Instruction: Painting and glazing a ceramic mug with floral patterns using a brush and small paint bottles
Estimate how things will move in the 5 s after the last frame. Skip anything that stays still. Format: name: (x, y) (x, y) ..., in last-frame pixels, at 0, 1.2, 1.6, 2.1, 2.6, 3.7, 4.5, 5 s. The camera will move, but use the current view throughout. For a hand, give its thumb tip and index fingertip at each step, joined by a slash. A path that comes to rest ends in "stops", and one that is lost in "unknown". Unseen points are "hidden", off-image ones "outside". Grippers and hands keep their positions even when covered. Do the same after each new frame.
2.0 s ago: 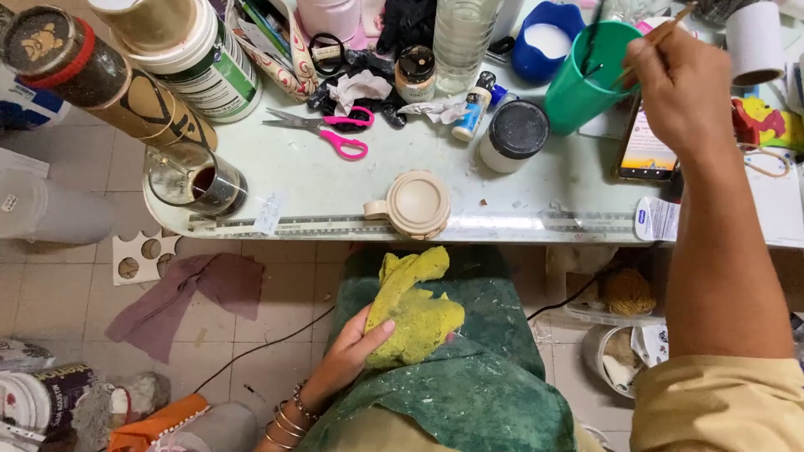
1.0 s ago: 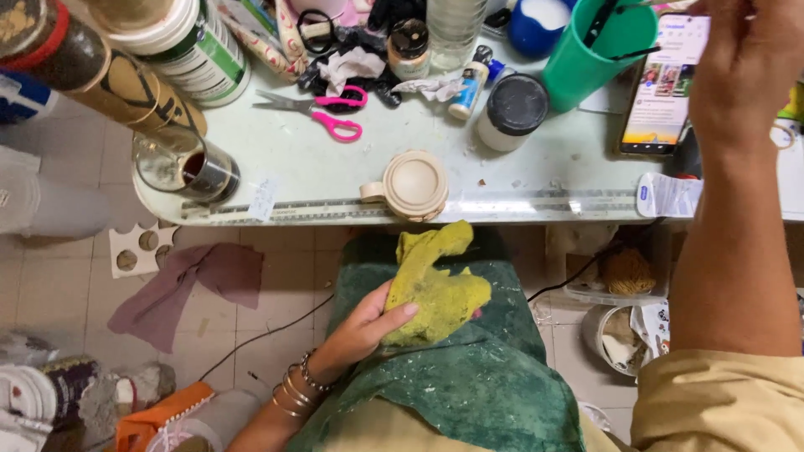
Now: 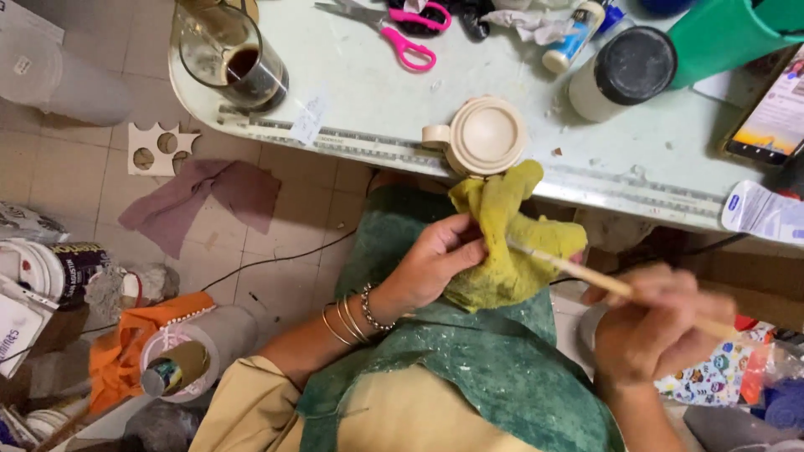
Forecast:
wooden-handled paintbrush: (616, 286) (592, 268) (621, 268) (602, 261) (575, 309) (682, 195) outside (754, 92)
yellow-green cloth: (513, 241) (499, 254) (493, 235) (496, 240) (464, 229) (316, 55) (361, 98) (361, 98)
small paint bottle with blue label: (573, 36) (573, 36) (573, 36) (573, 36) (573, 36) (573, 36) (565, 46) (601, 95)
left hand: (487, 247)/(504, 220) (484, 267)/(496, 252) (469, 241)/(483, 229) (486, 282)/(485, 275) (455, 283)/(449, 279) (374, 150)/(371, 140) (408, 190)/(407, 166) (481, 217)/(473, 192)
right hand: (682, 301)/(663, 305) (615, 258)/(581, 266) (638, 266)/(608, 262) (613, 251)/(578, 262) (596, 307)/(566, 317) (663, 196)/(656, 178) outside (630, 96)/(679, 95)

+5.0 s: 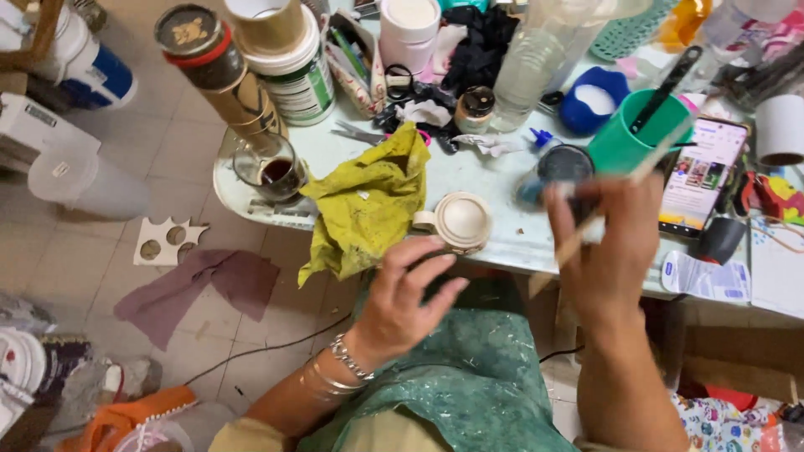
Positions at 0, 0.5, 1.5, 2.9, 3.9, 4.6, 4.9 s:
wooden-handled paintbrush: (622, 188) (561, 332) (542, 363) (565, 353) (595, 209) (569, 176) (624, 251)
small paint bottle with blue label: (538, 192) (502, 328) (466, 350) (478, 348) (456, 158) (458, 167) (458, 167)
small black bottle cap: hidden (544, 329) (501, 344) (521, 340) (556, 239) stops
crumpled white tissue: (490, 144) (490, 144) (490, 144) (490, 144) (490, 144) (514, 163) (545, 229)
left hand: (463, 277)/(455, 256) (521, 343)/(508, 301) (480, 355)/(493, 350) (487, 348)/(494, 353) (464, 178)/(456, 145) (469, 180)/(457, 136) (533, 236)/(542, 198)
right hand: (553, 192)/(580, 191) (521, 319)/(537, 320) (506, 374)/(497, 352) (525, 370)/(528, 349) (561, 202)/(562, 198) (552, 162)/(553, 173) (561, 233)/(583, 234)

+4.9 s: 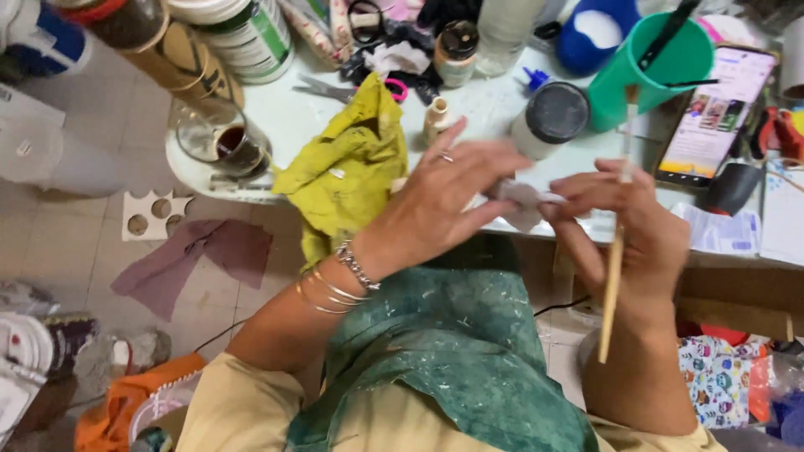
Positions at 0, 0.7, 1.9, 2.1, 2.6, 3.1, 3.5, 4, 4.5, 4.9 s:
wooden-handled paintbrush: (619, 223) (606, 328) (520, 269) (547, 341) (588, 301) (608, 309) (610, 316) (613, 291) (617, 271) (624, 270)
small paint bottle with blue label: (436, 121) (436, 121) (436, 121) (436, 121) (436, 121) (441, 119) (459, 151) (462, 174) (466, 180) (468, 179)
crumpled white tissue: (525, 203) (392, 211) (470, 309) (458, 272) (378, 134) (357, 154) stops
left hand: (516, 207)/(524, 163) (391, 219)/(383, 212) (459, 304)/(457, 298) (443, 269)/(442, 260) (373, 134)/(368, 97) (455, 136)/(445, 109) (463, 171)/(473, 146) (466, 197)/(485, 184) (468, 204)/(491, 190) (469, 203)/(493, 188)
right hand: (547, 202)/(572, 204) (558, 291)/(552, 276) (517, 282)/(504, 278) (525, 318)/(527, 310) (556, 268)/(560, 260) (580, 284)/(599, 280) (601, 306)/(594, 286) (606, 280)/(610, 271) (588, 247)/(585, 249) (611, 247)/(625, 257)

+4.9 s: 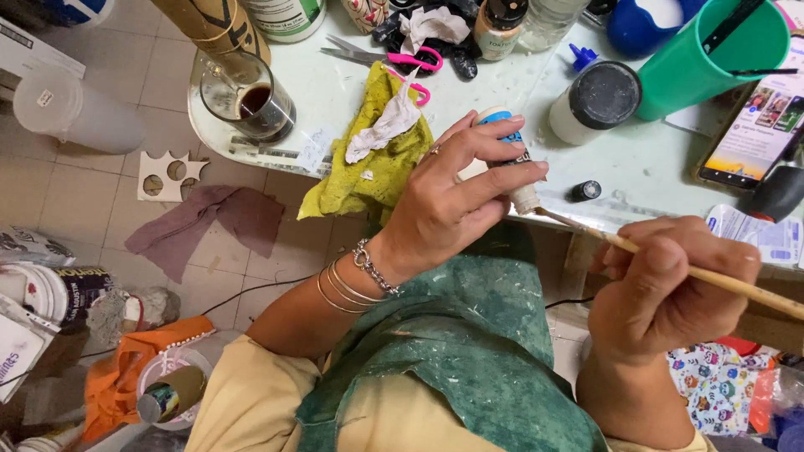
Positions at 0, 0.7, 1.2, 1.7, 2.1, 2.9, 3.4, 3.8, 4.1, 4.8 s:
wooden-handled paintbrush: (678, 266) (750, 316) (621, 202) (628, 253) (620, 246) (586, 280) (594, 259) (589, 264) (601, 251) (556, 100)
small paint bottle with blue label: (509, 157) (499, 181) (486, 225) (488, 223) (485, 230) (476, 239) (478, 245) (480, 255) (480, 247) (520, 103)
small black bottle cap: (584, 191) (584, 191) (582, 194) (539, 246) (536, 242) (535, 250) (535, 252) (536, 254) (536, 256) (542, 78)
left hand: (505, 183)/(538, 168) (505, 200)/(511, 169) (491, 237)/(491, 200) (489, 235)/(506, 205) (491, 246)/(509, 209) (492, 250)/(508, 225) (497, 257)/(516, 242) (498, 262)/(515, 248) (499, 262)/(501, 230) (461, 212)/(481, 160)
right hand: (668, 240)/(681, 252) (734, 309)/(735, 270) (572, 197)/(596, 205) (533, 268)/(585, 283) (546, 263)/(588, 276) (541, 263)/(575, 281) (552, 261)/(582, 268) (543, 265)/(570, 276) (530, 271)/(561, 297) (536, 95)/(560, 77)

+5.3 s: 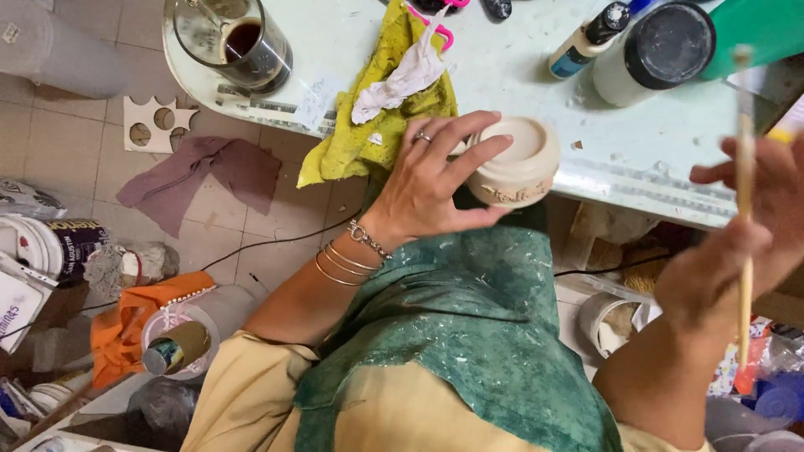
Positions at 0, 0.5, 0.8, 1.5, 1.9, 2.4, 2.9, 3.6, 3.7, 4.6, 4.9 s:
wooden-handled paintbrush: (745, 207) (682, 322) (631, 338) (645, 337) (647, 335) (647, 342) (656, 340) (657, 347) (637, 342) (676, 338) (672, 343)
cream ceramic mug with floral relief: (513, 161) (517, 180) (522, 186) (526, 192) (527, 191) (526, 193) (525, 195) stops
left hand: (508, 211)/(501, 140) (527, 218)/(505, 163) (533, 226)/(511, 170) (540, 231)/(520, 174) (541, 229)/(522, 172) (538, 233)/(520, 170) (537, 232)/(518, 169) (532, 234)/(515, 172) (538, 239)/(517, 174) (532, 235)/(513, 178) (531, 236)/(512, 180)
right hand: (749, 233)/(788, 141) (667, 311)/(680, 301) (601, 318)/(667, 322) (612, 312)/(647, 300) (615, 309)/(690, 309) (602, 309)/(631, 301) (612, 307)/(626, 301) (613, 321)/(620, 311) (595, 309)/(609, 302) (642, 316)/(684, 303) (632, 316)/(701, 325)

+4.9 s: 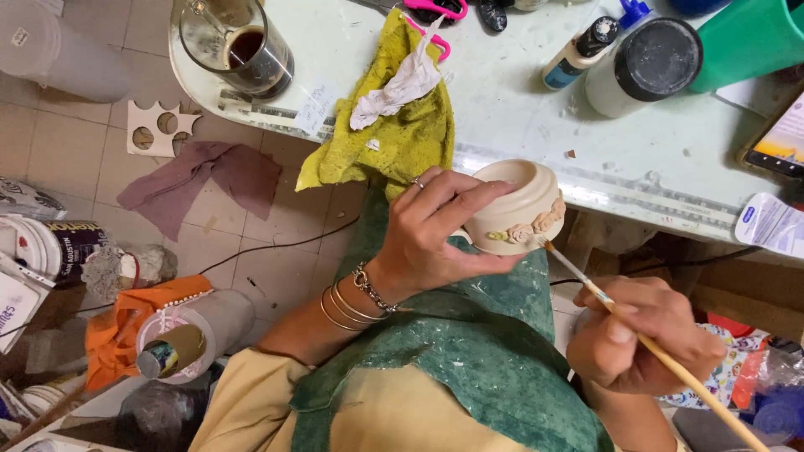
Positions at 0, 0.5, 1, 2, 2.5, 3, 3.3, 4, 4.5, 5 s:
wooden-handled paintbrush: (656, 348) (669, 352) (655, 354) (674, 348) (655, 352) (675, 351) (683, 343) (690, 351) (692, 336) (664, 353)
left hand: (522, 242)/(503, 187) (520, 245)/(501, 192) (520, 247)/(500, 194) (520, 252)/(499, 192) (516, 251)/(494, 191) (513, 258)/(495, 195) (509, 261)/(494, 194) stops
right hand: (619, 322)/(683, 329) (636, 329)/(644, 321) (617, 321)/(620, 319) (644, 326)/(647, 315) (616, 327)/(690, 340) (641, 332)/(647, 331) (661, 319)/(672, 317) (656, 329)/(730, 339) (655, 310)/(658, 308) (630, 328)/(643, 322)

